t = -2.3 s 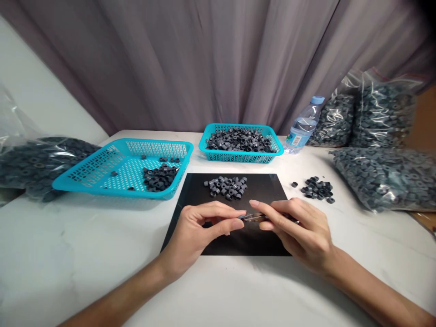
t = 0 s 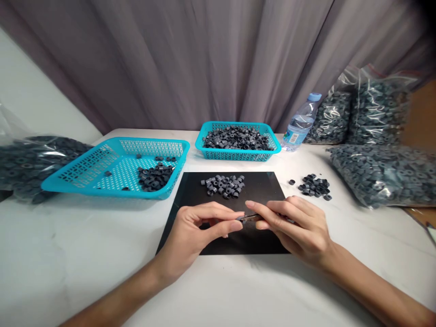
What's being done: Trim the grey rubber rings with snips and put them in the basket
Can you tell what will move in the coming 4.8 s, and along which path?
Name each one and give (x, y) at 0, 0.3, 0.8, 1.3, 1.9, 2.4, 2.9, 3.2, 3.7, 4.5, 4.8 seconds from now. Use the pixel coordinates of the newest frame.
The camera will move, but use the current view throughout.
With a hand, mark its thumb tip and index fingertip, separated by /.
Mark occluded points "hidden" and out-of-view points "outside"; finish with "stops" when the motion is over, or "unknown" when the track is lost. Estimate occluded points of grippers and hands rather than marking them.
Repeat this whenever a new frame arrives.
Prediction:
small metal snips with pink handles: (258, 217) (258, 218) (260, 216) (264, 205) (266, 212) (266, 211) (262, 209) (257, 214) (258, 215) stops
left hand: (243, 226)/(247, 220) (243, 228)/(247, 220) (243, 226)/(246, 217) (242, 225)/(246, 213) (242, 224)/(242, 213) (244, 227)/(243, 217) (243, 224)/(244, 216) (241, 222)/(242, 213) (240, 221)/(242, 213) (240, 222)/(244, 215) (241, 224)/(245, 218)
right hand: (262, 217)/(250, 204) (262, 219)/(251, 207) (266, 217)/(256, 203) (268, 210)/(260, 192) (265, 215)/(254, 205) (247, 219)/(243, 218) (262, 214)/(253, 193) (262, 217)/(254, 203) (261, 217)/(254, 203) stops

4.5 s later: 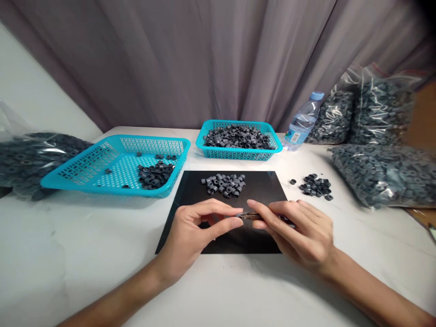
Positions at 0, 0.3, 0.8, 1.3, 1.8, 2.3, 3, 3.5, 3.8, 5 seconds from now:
grey rubber ring: (243, 217) (243, 218) (243, 222) (244, 222) stops
left hand: (241, 221)/(244, 214) (242, 223)/(245, 217) (243, 228)/(247, 220) (243, 227)/(247, 219) (245, 227)/(247, 220) (246, 229)/(248, 222) (246, 228)/(248, 220) (246, 230)/(249, 223) (246, 231)/(250, 224) (246, 231)/(248, 221)

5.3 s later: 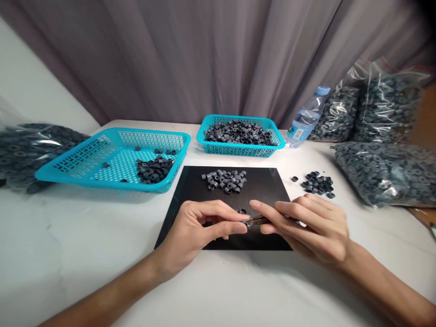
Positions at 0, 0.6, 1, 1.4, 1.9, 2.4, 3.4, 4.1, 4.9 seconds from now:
small metal snips with pink handles: (262, 220) (261, 222) (261, 222) (262, 223) (267, 214) (268, 207) (268, 217) (269, 204) (324, 177)
grey rubber ring: (248, 223) (248, 226) (248, 227) (249, 228) (247, 223) (245, 219) (245, 220) (250, 204) hidden
left hand: (248, 228)/(251, 221) (249, 231)/(251, 225) (247, 230)/(251, 226) (248, 230)/(252, 226) (248, 227)/(251, 221) (247, 226)/(250, 214) (247, 212)/(246, 232) (233, 206)/(231, 213) (242, 216)/(244, 214)
right hand: (264, 219)/(258, 205) (264, 221)/(256, 208) (265, 221)/(257, 210) (265, 219)/(257, 215) (271, 215)/(262, 198) (272, 210)/(262, 194) (249, 227)/(245, 218) (259, 204)/(257, 209) (315, 176)/(325, 184)

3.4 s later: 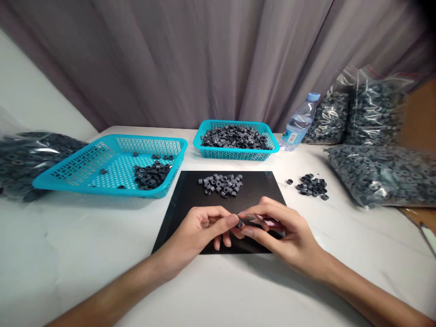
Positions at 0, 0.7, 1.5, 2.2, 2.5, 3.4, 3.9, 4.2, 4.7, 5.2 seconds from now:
small metal snips with pink handles: (262, 222) (265, 208) (319, 180) (250, 239) (247, 232) (269, 203) (248, 236) (267, 198) (320, 176) (268, 200)
grey rubber ring: (240, 224) (247, 208) hidden hidden hidden hidden hidden hidden hidden hidden
grey rubber ring: (238, 216) (238, 216) (237, 218) (214, 195) (218, 196) (220, 199) (220, 201) (220, 199) (222, 206) (227, 212)
left hand: (242, 217)/(242, 236) (229, 210)/(228, 218) (239, 220)/(241, 219) (217, 187)/(218, 201) (220, 190)/(221, 203) (223, 193)/(222, 206) (222, 195)/(222, 207) (222, 193)/(220, 204) (222, 198)/(220, 207) (229, 203)/(225, 216)
right hand: (245, 231)/(241, 222) (255, 209)/(253, 213) (310, 179)/(320, 187) (240, 232)/(230, 218) (240, 224)/(239, 229) (255, 204)/(257, 210) (249, 238)/(240, 237) (269, 198)/(265, 200) (316, 179)/(319, 183) (252, 199)/(247, 204)

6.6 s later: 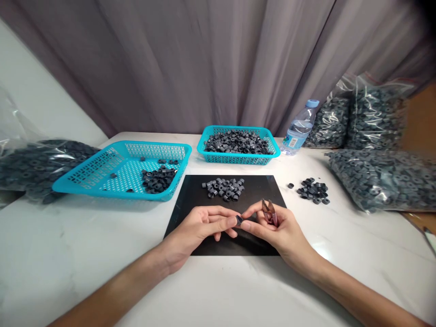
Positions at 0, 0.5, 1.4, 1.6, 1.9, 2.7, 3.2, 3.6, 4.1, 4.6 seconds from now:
small metal snips with pink handles: (270, 213) (271, 216) (271, 219) (270, 219) (269, 218) (272, 207) (269, 207) (269, 207) (257, 207) (242, 221)
grey rubber ring: (238, 220) (239, 222) (241, 223) (240, 221) (239, 219) (231, 214) (233, 215) (227, 217) hidden hidden
left hand: (240, 218)/(242, 218) (241, 216)/(243, 230) (243, 224)/(242, 240) (241, 222)/(239, 242) (240, 216)/(239, 241) (232, 206)/(243, 212) (238, 214)/(241, 209) (232, 206)/(241, 211) (224, 208)/(236, 207) (162, 168)/(162, 174)
right hand: (242, 224)/(245, 219) (243, 225)/(239, 220) (243, 227)/(238, 221) (243, 227)/(240, 221) (244, 226)/(242, 223) (254, 206)/(253, 213) (252, 207)/(253, 217) (251, 207)/(253, 218) (252, 209)/(242, 210) (247, 220)/(233, 205)

